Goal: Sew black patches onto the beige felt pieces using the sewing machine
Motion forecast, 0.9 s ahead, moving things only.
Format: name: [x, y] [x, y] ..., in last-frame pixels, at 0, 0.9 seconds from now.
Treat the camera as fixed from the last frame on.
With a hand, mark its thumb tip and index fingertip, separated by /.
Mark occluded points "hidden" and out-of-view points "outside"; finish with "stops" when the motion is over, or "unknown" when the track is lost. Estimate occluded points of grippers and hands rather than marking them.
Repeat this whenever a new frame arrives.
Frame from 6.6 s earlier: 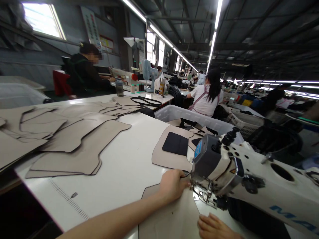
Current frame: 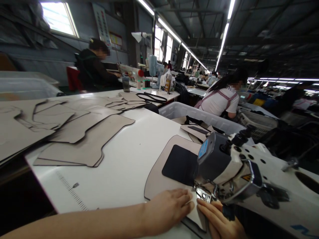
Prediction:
beige felt piece: [169, 179] [179, 158]
black patch: [180, 165] [190, 153]
left hand: [189, 217]/[196, 207] [185, 180]/[193, 187]
right hand: [213, 218]/[199, 207] [211, 219]/[196, 201]

